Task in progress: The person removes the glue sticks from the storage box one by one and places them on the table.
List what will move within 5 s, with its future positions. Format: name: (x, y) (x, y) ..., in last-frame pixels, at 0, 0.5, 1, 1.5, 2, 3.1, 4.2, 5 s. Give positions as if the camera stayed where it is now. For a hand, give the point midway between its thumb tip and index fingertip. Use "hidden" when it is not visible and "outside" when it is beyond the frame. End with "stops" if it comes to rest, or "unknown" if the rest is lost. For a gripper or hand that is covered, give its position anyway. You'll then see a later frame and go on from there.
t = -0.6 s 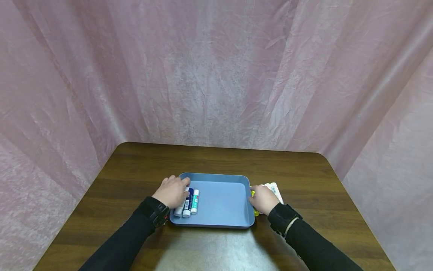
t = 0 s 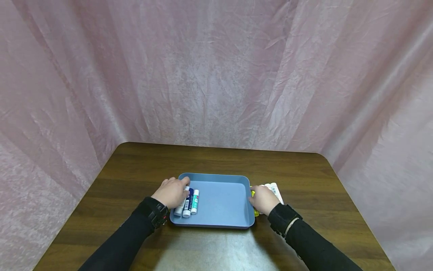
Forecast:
white glue stick: (182, 202) (182, 201) (183, 197) (183, 188) (180, 183) (167, 181) (159, 193) (160, 197)
left hand: (188, 189) (188, 188) (189, 183) (186, 175) (183, 170) (171, 168) (163, 178) (164, 182)

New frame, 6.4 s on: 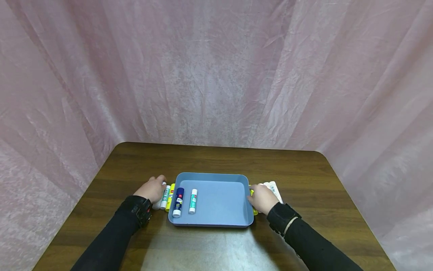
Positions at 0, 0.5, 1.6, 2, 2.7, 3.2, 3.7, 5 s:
left hand: (165, 183) (164, 183) (169, 175) (180, 181) (184, 194) (186, 195) (186, 196) (185, 187)

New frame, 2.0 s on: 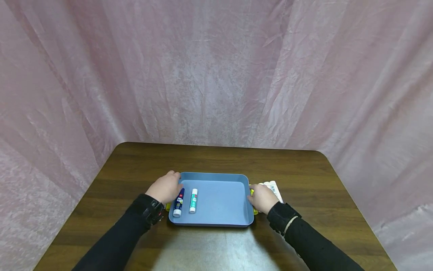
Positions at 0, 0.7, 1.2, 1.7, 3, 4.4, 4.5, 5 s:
dark blue glue stick: (179, 202) (179, 202) (181, 207) (181, 207) (181, 199) (172, 186) (172, 185) (167, 183)
left hand: (180, 181) (184, 194) (186, 195) (186, 195) (186, 187) (177, 173) (176, 172) (170, 170)

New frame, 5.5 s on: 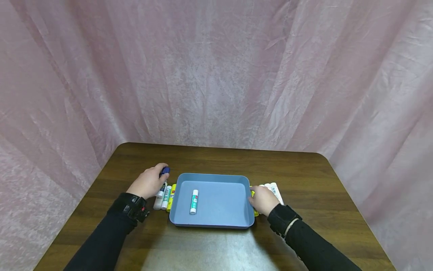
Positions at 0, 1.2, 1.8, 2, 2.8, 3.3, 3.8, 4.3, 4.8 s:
dark blue glue stick: (162, 182) (152, 189) (153, 192) (153, 193) (154, 196) stops
left hand: (166, 170) (156, 176) (156, 180) (156, 181) stops

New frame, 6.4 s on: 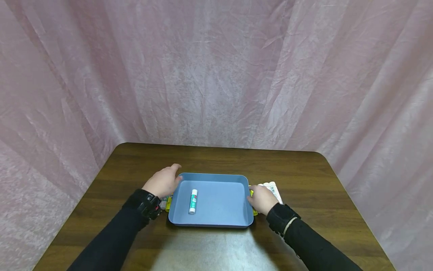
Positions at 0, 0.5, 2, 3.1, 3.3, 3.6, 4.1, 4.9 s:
green and white glue stick: (194, 202) (194, 202) (192, 204) (192, 204) (192, 203) (192, 201) (190, 192) (178, 179)
left hand: (180, 171) (190, 178) (192, 202) (193, 199) (193, 198) (193, 195) (191, 186) (180, 174)

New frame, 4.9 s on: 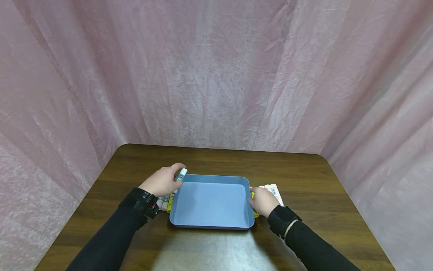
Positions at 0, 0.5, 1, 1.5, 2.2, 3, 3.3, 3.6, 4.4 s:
green and white glue stick: (179, 180) (166, 175) (156, 178) (149, 183) (146, 191) (147, 194) stops
left hand: (181, 175) (169, 169) (158, 172) (150, 177) (147, 185) stops

